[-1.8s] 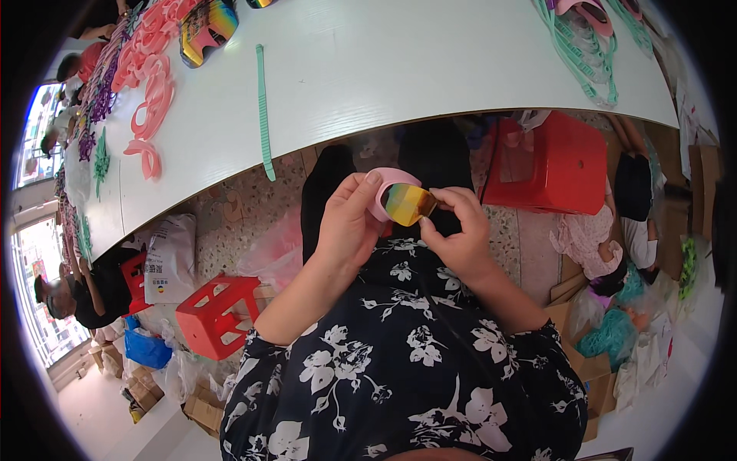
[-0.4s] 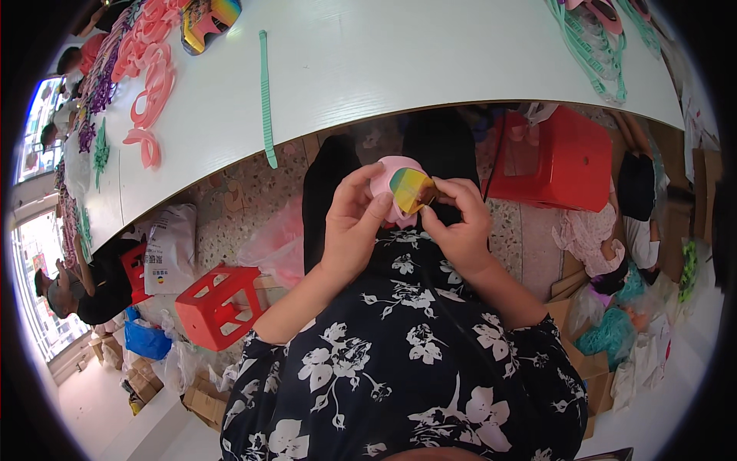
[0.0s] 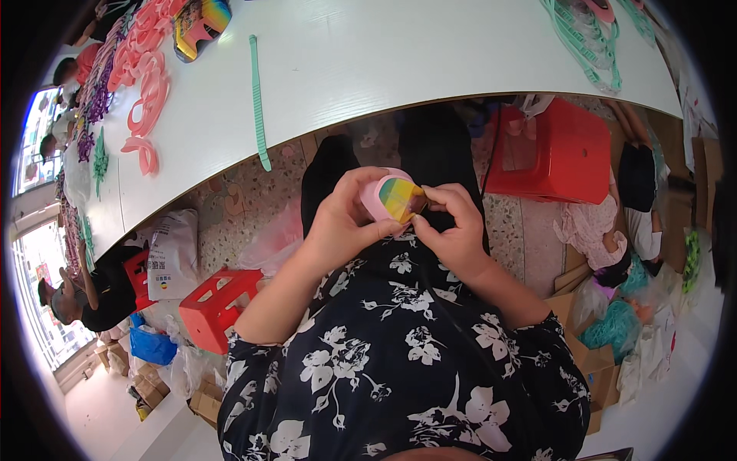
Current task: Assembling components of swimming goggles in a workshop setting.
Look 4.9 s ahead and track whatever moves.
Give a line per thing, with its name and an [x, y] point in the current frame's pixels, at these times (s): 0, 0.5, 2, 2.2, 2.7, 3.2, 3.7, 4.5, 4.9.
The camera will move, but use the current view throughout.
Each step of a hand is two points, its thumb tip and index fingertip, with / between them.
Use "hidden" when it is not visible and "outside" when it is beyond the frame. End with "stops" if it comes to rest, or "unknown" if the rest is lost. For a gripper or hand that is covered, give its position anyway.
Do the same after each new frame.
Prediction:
rainbow mirrored goggle lens: [401, 199] [397, 201] [391, 211] [392, 215] [392, 211] [383, 205] [386, 201] [401, 210] [394, 211]
pink silicone goggle gasket: [375, 196] [372, 200] [380, 205] [379, 208] [377, 204] [372, 211] [376, 208] [396, 205] [392, 205]
left hand: [399, 224]/[388, 175] [400, 233]/[399, 173] [386, 247]/[392, 189] [385, 254]/[393, 192] [383, 240]/[389, 185] [379, 234]/[379, 179] unknown
right hand: [416, 219]/[425, 190] [412, 220]/[420, 194] [424, 209]/[422, 178] [423, 216]/[407, 190] [421, 212]/[409, 194] [405, 247]/[402, 186] [410, 241]/[413, 190] [439, 196]/[406, 181] [449, 186]/[420, 191]

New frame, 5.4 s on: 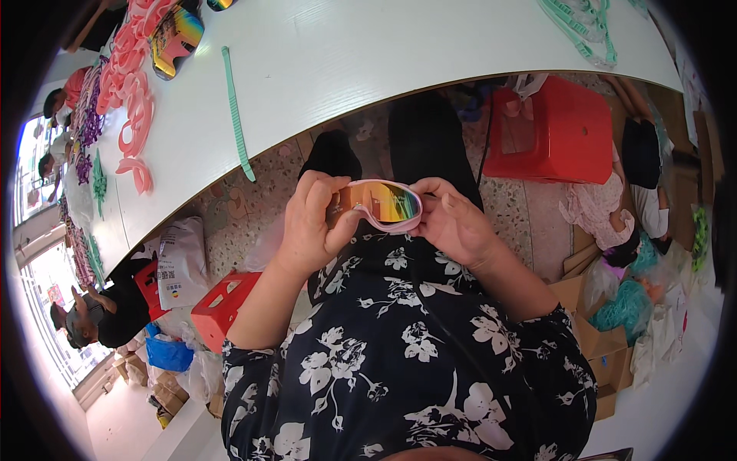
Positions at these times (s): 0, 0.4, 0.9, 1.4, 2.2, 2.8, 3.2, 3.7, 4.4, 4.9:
rainbow mirrored goggle lens: [375, 201] [379, 193] [378, 179] [381, 166] [400, 180] [406, 187] [409, 186] [408, 179] [410, 206] [413, 210]
pink silicone goggle gasket: [389, 224] [394, 214] [392, 196] [394, 182] [404, 196] [417, 203] [419, 200] [408, 193] [407, 217] [397, 213]
left hand: [357, 213]/[345, 182] [365, 208]/[345, 179] [375, 197]/[347, 173] [382, 185]/[355, 167] [401, 204]/[374, 174] [409, 213]/[378, 178] [409, 210]/[381, 176] [411, 208]/[383, 170] [408, 221]/[392, 192] [390, 191]/[387, 182]
right hand: [446, 191]/[414, 192] [444, 187]/[412, 180] [436, 179]/[413, 159] [407, 218]/[413, 161] [421, 187]/[410, 178] [407, 203]/[408, 183] [408, 201]/[413, 182] [411, 190]/[404, 185] [407, 217]/[412, 192] [400, 226]/[408, 192]

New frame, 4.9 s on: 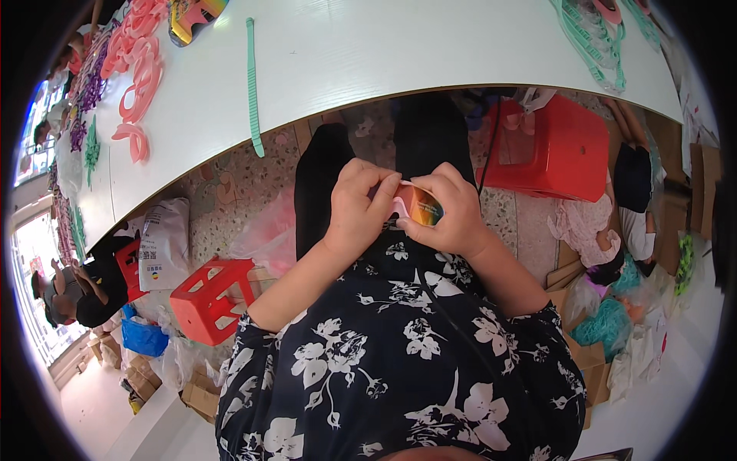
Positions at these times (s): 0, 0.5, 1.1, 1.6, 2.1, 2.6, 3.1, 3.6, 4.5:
rainbow mirrored goggle lens: [418, 205] [401, 162] [380, 163] [402, 177] [390, 170] [380, 162] [367, 162] [412, 179] [391, 160]
pink silicone goggle gasket: [402, 206] [386, 175] [366, 172] [386, 182] [377, 175] [372, 170] [350, 173] [397, 185] [374, 175]
purple goggle frame with green strap: hidden hidden hidden hidden hidden outside outside [410, 183] [396, 170]
left hand: [396, 184]/[394, 175] [388, 187]/[393, 167] [394, 182]/[395, 171] [407, 205]/[414, 188] [399, 190]/[406, 184] [391, 182]/[397, 177] [383, 184]/[386, 167] [425, 206]/[432, 190] [403, 178]/[410, 165]
right hand: [404, 220]/[416, 187] [410, 193]/[423, 173] [394, 211]/[413, 171] [392, 199]/[402, 166] [522, 37]/[513, 40] outside outside [446, 203]/[443, 182] [423, 200]/[413, 190]

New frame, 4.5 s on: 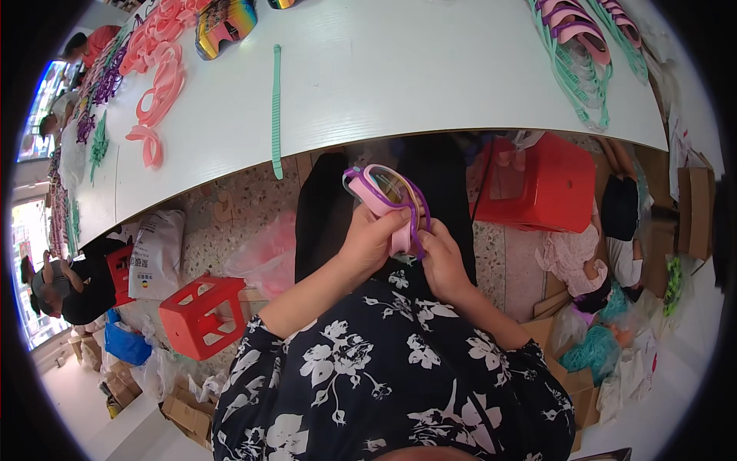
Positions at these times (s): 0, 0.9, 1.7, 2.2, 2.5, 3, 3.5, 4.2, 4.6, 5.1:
rainbow mirrored goggle lens: [395, 191] [433, 211] [430, 227] [429, 225] [428, 227] [433, 229] [431, 225] [429, 226] [434, 224] [429, 219]
pink silicone goggle gasket: [379, 204] [421, 203] [424, 225] [424, 225] [422, 226] [427, 224] [424, 221] [423, 226] [431, 228] [431, 221]
purple goggle frame with green strap: [398, 201] [434, 219] [433, 228] [431, 227] [430, 226] [434, 227] [433, 223] [430, 228] [434, 226] [430, 220]
left hand: [405, 208]/[412, 197] [439, 214]/[425, 179] [430, 224]/[435, 199] [421, 221]/[421, 208] [417, 216]/[417, 210] [429, 212]/[426, 212] [426, 209]/[420, 210] [418, 237]/[407, 233] [426, 228]/[415, 222] [425, 213]/[416, 199]
right hand: [421, 230]/[412, 220] [435, 199]/[432, 184] [447, 232]/[450, 218] [440, 226]/[439, 206] [439, 227]/[438, 208] [449, 214]/[447, 209] [444, 201]/[444, 203] [431, 236]/[447, 225] [449, 234]/[454, 209] [449, 225]/[433, 195]

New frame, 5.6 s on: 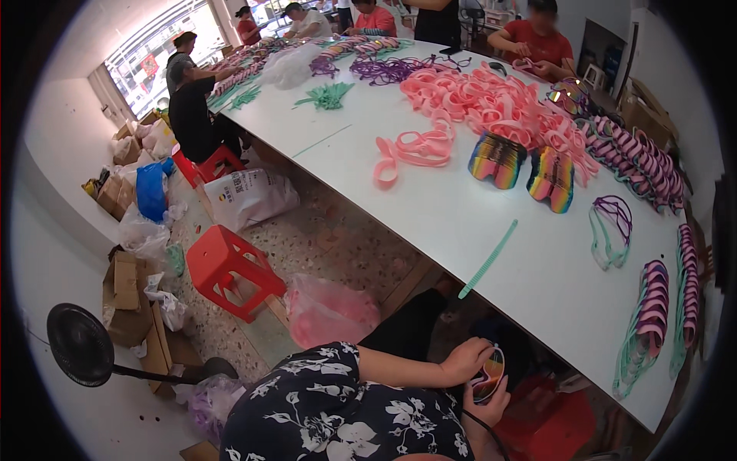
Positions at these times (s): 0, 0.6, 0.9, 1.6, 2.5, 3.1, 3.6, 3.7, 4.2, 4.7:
rainbow mirrored goggle lens: [488, 376] [486, 392] [482, 397] [475, 399] [480, 377] [478, 384] [474, 380] [474, 381] [472, 383] [466, 392]
pink silicone goggle gasket: [486, 378] [470, 392] [465, 396] [459, 400] [479, 363] [475, 385] [475, 382] [475, 382] [471, 384] [467, 395]
purple goggle frame with green strap: [489, 376] [485, 394] [483, 396] [476, 397] [477, 379] [476, 385] [472, 386] [472, 387] [468, 387] [463, 398]
left hand: [491, 351]/[490, 346] [497, 381]/[498, 375] [495, 388]/[491, 383] [490, 389]/[485, 384] [476, 369]/[472, 369] [471, 387]/[476, 367] [468, 382]/[472, 365] [469, 382]/[472, 366] [465, 386]/[470, 371] [459, 400]/[465, 381]
right hand: [467, 389]/[507, 375] [502, 389]/[499, 387] [496, 392]/[494, 385] [488, 391]/[493, 386] [475, 382]/[496, 367] [478, 383]/[483, 362] [471, 404]/[485, 395] [472, 405]/[484, 397] [472, 405]/[482, 399] [465, 411]/[477, 404]

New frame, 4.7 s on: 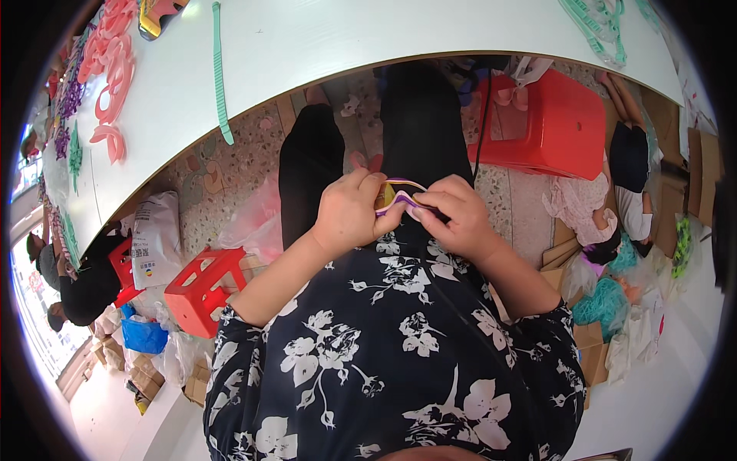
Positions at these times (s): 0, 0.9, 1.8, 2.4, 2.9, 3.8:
rainbow mirrored goggle lens: [396, 191] [410, 201] [410, 203] [415, 203] [414, 201] [403, 206]
pink silicone goggle gasket: [401, 194] [408, 208] [409, 214] [409, 211] [405, 206] [403, 219]
purple goggle frame with green strap: [400, 201] [409, 204] [410, 206] [415, 201] [410, 201] [403, 209]
left hand: [399, 206]/[383, 181] [398, 221]/[388, 209] [397, 227]/[391, 214] [407, 212]/[401, 183] [400, 194]/[396, 181] [390, 237]/[391, 187]
right hand: [418, 212]/[422, 194] [415, 217]/[418, 197] [414, 221]/[419, 195] [416, 223]/[414, 181] [405, 216]/[406, 184] [424, 238]/[421, 183]

